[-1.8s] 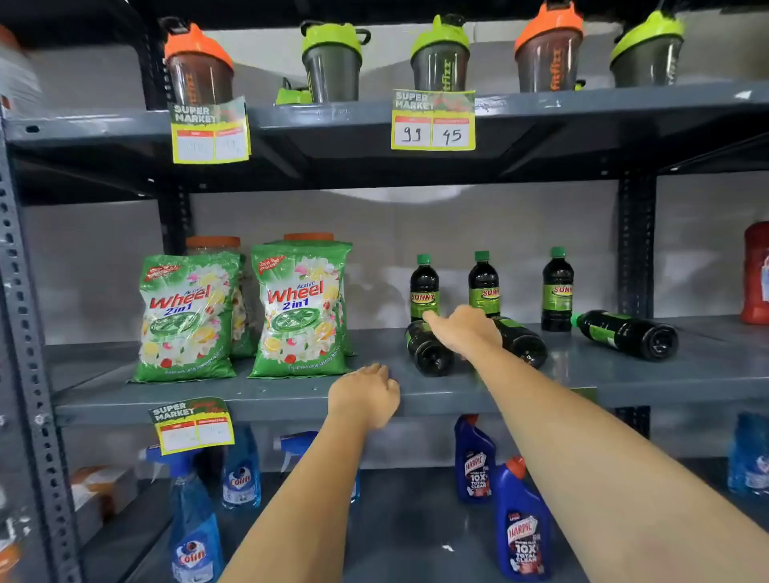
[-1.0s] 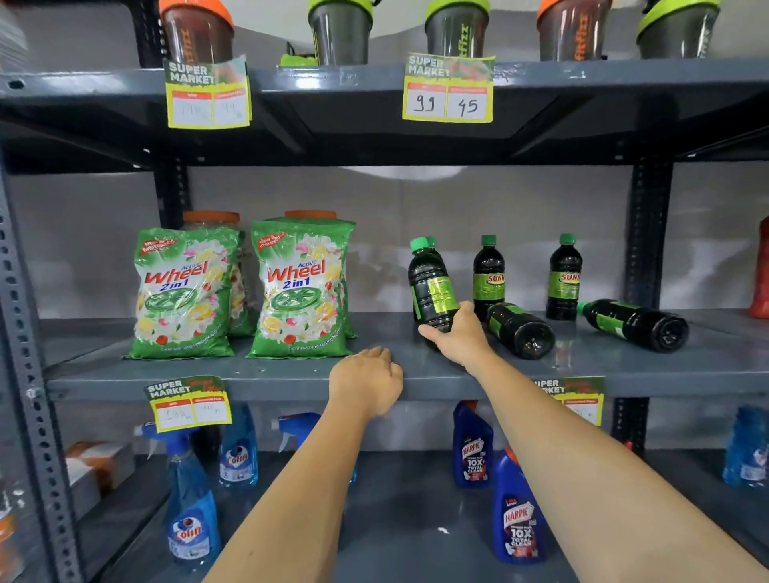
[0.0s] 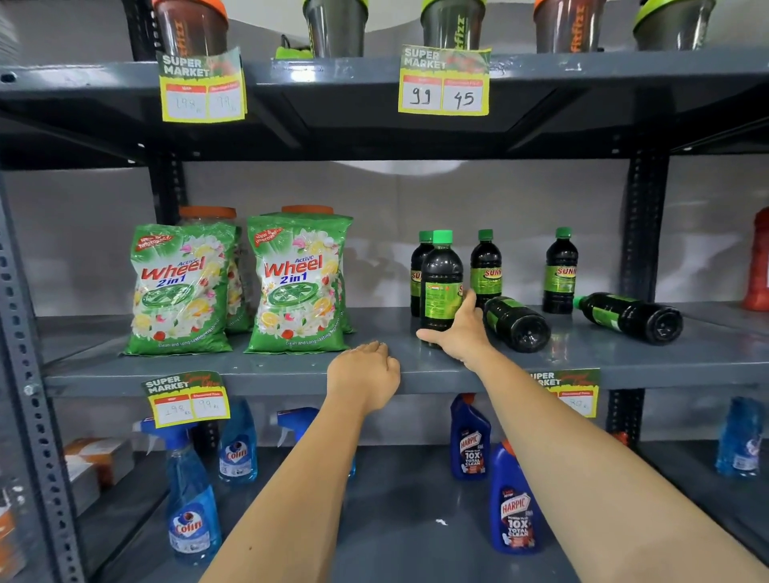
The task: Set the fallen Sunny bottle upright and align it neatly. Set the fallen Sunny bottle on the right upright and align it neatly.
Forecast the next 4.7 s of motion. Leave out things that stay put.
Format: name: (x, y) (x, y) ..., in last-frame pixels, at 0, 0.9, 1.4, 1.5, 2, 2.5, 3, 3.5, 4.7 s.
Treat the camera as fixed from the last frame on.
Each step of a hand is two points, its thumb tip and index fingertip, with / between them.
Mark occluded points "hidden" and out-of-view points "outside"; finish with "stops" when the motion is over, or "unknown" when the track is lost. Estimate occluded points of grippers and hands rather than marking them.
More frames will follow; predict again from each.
dark Sunny bottle with green cap: (514, 322) (514, 322) (514, 322) (514, 322) (514, 322) (514, 322) (514, 322) (514, 322) (517, 291)
left hand: (387, 351)/(383, 348) (387, 351)/(383, 348) (386, 353)/(383, 355) (386, 352)/(383, 354) (387, 352)/(383, 350) (387, 353)/(382, 355) (387, 350)/(380, 321) (509, 375)/(500, 361) (508, 379)/(499, 361)
right hand: (417, 334)/(470, 289) (416, 332)/(450, 307) (418, 335)/(451, 311) (417, 335)/(453, 311) (415, 342)/(447, 321) (417, 356)/(446, 331) (536, 282)/(547, 275) (544, 293)/(547, 302) (505, 320)/(524, 299)

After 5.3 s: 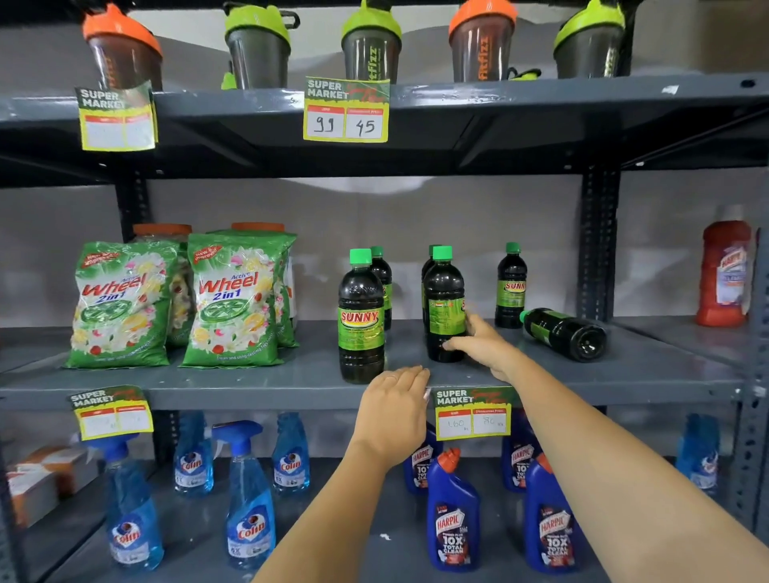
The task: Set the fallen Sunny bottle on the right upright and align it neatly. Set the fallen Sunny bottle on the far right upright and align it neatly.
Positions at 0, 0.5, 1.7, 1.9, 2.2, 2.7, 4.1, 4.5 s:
dark Sunny bottle with green cap: (443, 307) (441, 307) (452, 314) stops
dark Sunny bottle with green cap: (562, 333) (562, 333) (562, 333) (562, 333) (562, 333) (562, 333) (530, 300) (537, 300)
left hand: (425, 397)/(424, 378) (423, 400)/(423, 378) (427, 395)/(426, 369) (426, 395)/(426, 369) (427, 396)/(426, 369) (529, 391)/(526, 369) (525, 398)/(524, 376) (524, 399)/(523, 377)
right hand: (439, 346)/(452, 315) (431, 350)/(450, 323) (435, 359)/(450, 329) (436, 364)/(449, 332) (435, 362)/(459, 327) (583, 288)/(582, 284) (524, 330)/(536, 305) (520, 332)/(540, 306)

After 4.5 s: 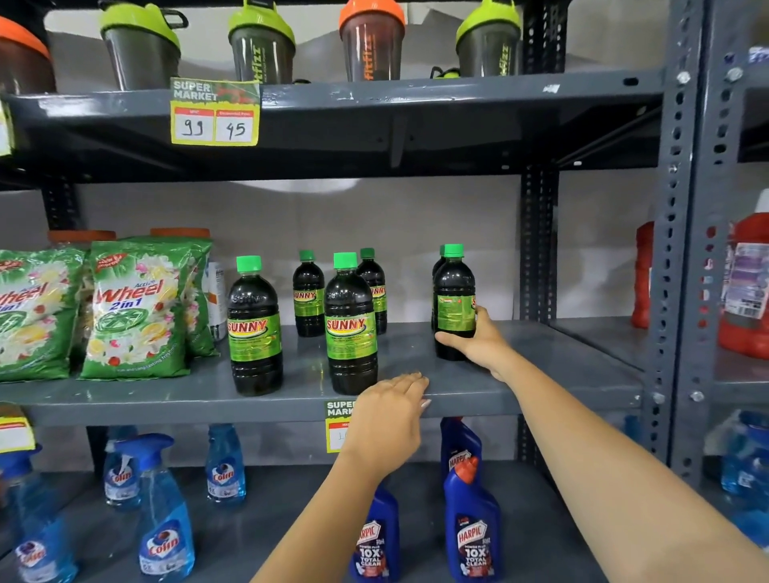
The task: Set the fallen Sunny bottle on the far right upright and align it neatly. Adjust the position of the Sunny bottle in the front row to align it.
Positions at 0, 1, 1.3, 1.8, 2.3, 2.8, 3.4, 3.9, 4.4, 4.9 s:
dark Sunny bottle with green cap: (455, 304) (450, 305) (453, 305) (456, 309) (467, 319) stops
left hand: (422, 409)/(425, 386) (422, 406)/(424, 383) (421, 407)/(424, 385) (421, 405)/(423, 380) (421, 401)/(428, 371) (374, 356)/(346, 322) (381, 387)/(352, 357) (384, 385)/(354, 356) (384, 384)/(354, 352) (381, 386)/(353, 347)
right hand: (433, 337)/(461, 310) (436, 340)/(458, 314) (432, 337)/(465, 313) (436, 345)/(465, 321) (448, 362)/(473, 333) (445, 374)/(474, 323) (448, 384)/(466, 337) (444, 383)/(468, 337) (443, 380)/(469, 336) (444, 375)/(482, 317)

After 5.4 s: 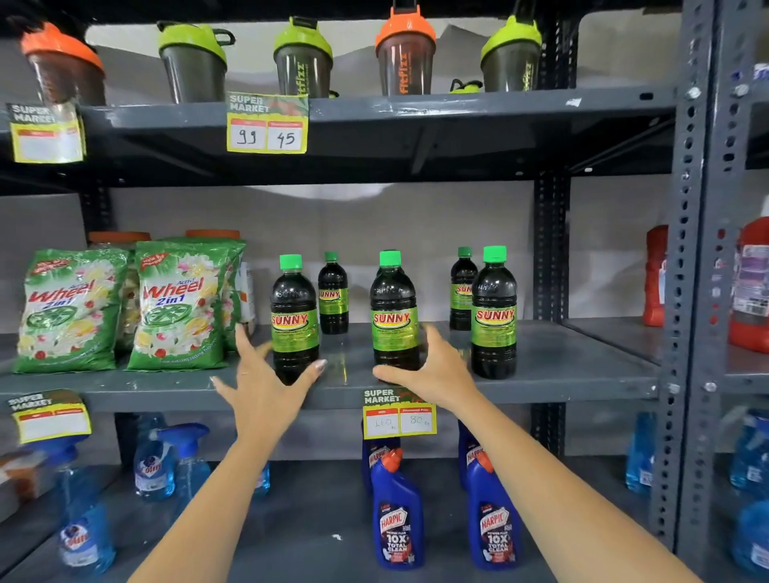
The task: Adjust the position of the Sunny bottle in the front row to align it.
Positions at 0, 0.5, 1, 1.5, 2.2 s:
left hand: (323, 356)/(241, 324) (320, 365)/(295, 366) (331, 370)/(298, 360) (330, 370)/(308, 371) (336, 355)/(304, 346)
right hand: (375, 367)/(409, 330) (380, 376)/(404, 341) (383, 377)/(401, 342) (382, 379)/(402, 352) (452, 342)/(490, 323)

